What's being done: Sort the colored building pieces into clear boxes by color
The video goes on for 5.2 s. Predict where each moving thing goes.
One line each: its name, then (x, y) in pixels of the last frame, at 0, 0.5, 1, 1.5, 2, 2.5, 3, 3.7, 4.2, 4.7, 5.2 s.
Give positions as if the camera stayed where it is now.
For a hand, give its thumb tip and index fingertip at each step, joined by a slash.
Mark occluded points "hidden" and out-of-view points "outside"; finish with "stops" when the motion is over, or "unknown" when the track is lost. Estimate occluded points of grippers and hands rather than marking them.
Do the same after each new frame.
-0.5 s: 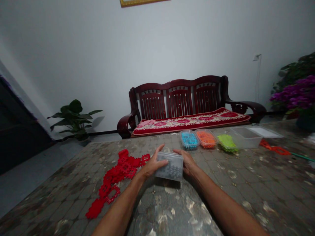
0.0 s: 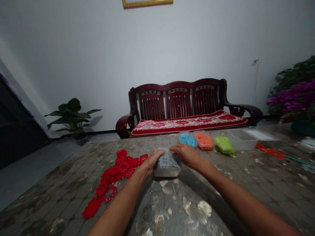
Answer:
clear hinged plastic box: (167, 163) (173, 165) (176, 161) (177, 161) (177, 161) (178, 160) (175, 163) (173, 162) (174, 162) (173, 162) (176, 163)
gray building pieces: (167, 163) (173, 163) (176, 158) (177, 158) (176, 157) (177, 157) (175, 163) (173, 162) (173, 159) (173, 160) (176, 164)
right hand: (174, 155)/(170, 152) (179, 153)/(176, 153) (184, 156)/(183, 157) (185, 157)/(183, 157) (185, 158)/(181, 155) (185, 155)/(184, 157) (187, 156)/(180, 152) (184, 155)/(181, 154) (182, 151)/(178, 150) (182, 153)/(181, 153) (180, 155)/(175, 149)

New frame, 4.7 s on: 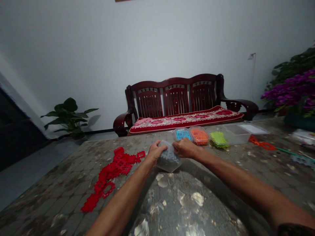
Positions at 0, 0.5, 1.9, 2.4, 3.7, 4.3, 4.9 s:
clear hinged plastic box: (169, 157) (171, 158) (171, 160) (168, 161) (163, 163) (161, 162) (167, 157)
gray building pieces: (169, 155) (171, 160) (171, 158) (168, 159) (163, 165) (162, 164) (167, 156)
left hand: (168, 148)/(167, 143) (168, 150)/(165, 143) (170, 157)/(169, 146) (170, 162)/(168, 145) (159, 159)/(157, 153) (159, 156)/(157, 152) (167, 148)/(163, 146)
right hand: (178, 149)/(176, 149) (175, 150)/(171, 145) (179, 156)/(173, 150) (176, 158)/(170, 155) (169, 154)/(167, 152) (166, 157)/(164, 150) (173, 148)/(169, 147)

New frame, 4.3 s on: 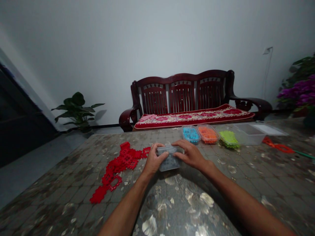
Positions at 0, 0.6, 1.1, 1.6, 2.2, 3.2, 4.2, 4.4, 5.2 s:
clear hinged plastic box: (168, 159) (174, 154) (177, 154) (172, 161) (171, 167) (171, 165) (170, 163) (170, 164) (175, 167)
gray building pieces: (169, 161) (173, 154) (178, 157) (171, 161) (169, 170) (169, 166) (169, 164) (169, 165) (178, 168)
left hand: (166, 153)/(164, 148) (174, 145)/(170, 143) (174, 147)/(171, 142) unknown
right hand: (174, 154)/(171, 147) (181, 145)/(176, 144) (182, 145)/(178, 144) (178, 143)/(175, 139) (173, 139)/(170, 139) (176, 149)/(173, 157) (177, 148)/(174, 143) (176, 148)/(175, 143) (181, 149)/(177, 146)

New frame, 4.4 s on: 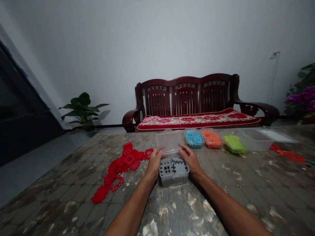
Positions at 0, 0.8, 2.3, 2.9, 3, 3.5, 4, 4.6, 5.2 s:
clear hinged plastic box: (173, 167) (178, 170) (173, 169) (165, 156) (161, 153) (145, 140) (148, 143) (175, 154) (210, 165)
gray building pieces: (173, 167) (182, 171) (174, 170) (163, 163) (158, 159) (139, 162) (143, 167) stops
left hand: (164, 151)/(165, 147) (173, 162)/(175, 161) unknown
right hand: (179, 150)/(178, 145) (184, 152)/(180, 149) (179, 151)/(176, 155) (172, 143)/(169, 148) (172, 145)/(167, 145) (165, 160)/(164, 154) (164, 166)/(162, 156) (183, 145)/(177, 142) (217, 149)/(215, 155)

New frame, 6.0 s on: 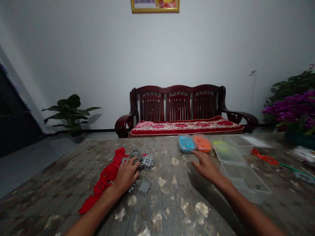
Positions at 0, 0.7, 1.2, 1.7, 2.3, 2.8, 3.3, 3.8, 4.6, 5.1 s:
clear hinged plastic box: (241, 176) (241, 176) (239, 177) (241, 177) (274, 166) (269, 153) (263, 158) stops
gray building pieces: (138, 168) (136, 170) (128, 165) (125, 169) stops
small clear plastic tub: (187, 144) (185, 145) (181, 153) (181, 153) (181, 153) (181, 153) (181, 153) (179, 152) (175, 162) (174, 163)
blue building pieces: (187, 144) (184, 145) (181, 153) (181, 153) (181, 153) (181, 153) (181, 153) (179, 151) (174, 160) (174, 162)
clear plastic tub lid: (187, 142) (184, 142) (181, 150) (181, 150) (181, 150) (181, 150) (181, 150) (179, 148) (175, 157) (175, 158)
left hand: (135, 170)/(140, 165) (139, 173)/(140, 164) (141, 175)/(147, 170) (162, 180)/(163, 179) (162, 182)/(165, 177) (161, 182)/(164, 178) (153, 174)/(156, 166) (143, 169)/(147, 163) (175, 169)/(165, 150) (177, 166)/(162, 152)
right hand: (194, 159)/(191, 151) (183, 153)/(181, 152) (226, 161)/(218, 156) (265, 193)/(254, 185) (264, 171)/(266, 178) (252, 159)/(253, 163) (230, 156)/(227, 153) (177, 162)/(174, 154) (179, 168)/(175, 165) (180, 165)/(176, 162)

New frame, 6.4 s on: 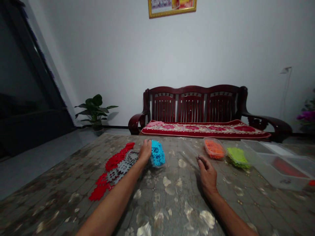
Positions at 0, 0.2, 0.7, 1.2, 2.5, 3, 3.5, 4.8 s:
small clear plastic tub: (157, 154) (143, 147) (136, 142) (139, 142) (176, 165) (181, 165) (215, 185) hidden
blue building pieces: (157, 154) (144, 148) (143, 153) (149, 164) stops
clear plastic tub lid: (190, 154) (192, 155) (191, 153) (191, 154) (178, 161) (182, 162) (214, 181) hidden
left hand: (150, 141)/(151, 140) (138, 135)/(138, 134) (137, 134)/(135, 131) (143, 141)/(146, 134) (169, 155)/(167, 154) unknown
right hand: (199, 160)/(198, 157) (199, 161)/(197, 157) (197, 161)/(196, 158) (196, 163)/(195, 159) (191, 183)/(181, 175) (186, 187)/(187, 155) (231, 206)/(212, 169) (286, 209)/(269, 185)

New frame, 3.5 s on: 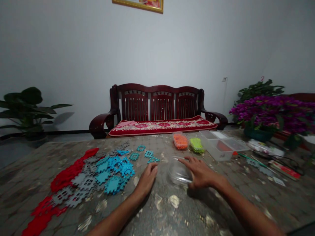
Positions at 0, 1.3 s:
right hand: (191, 185)/(178, 159) (222, 175)/(214, 162)

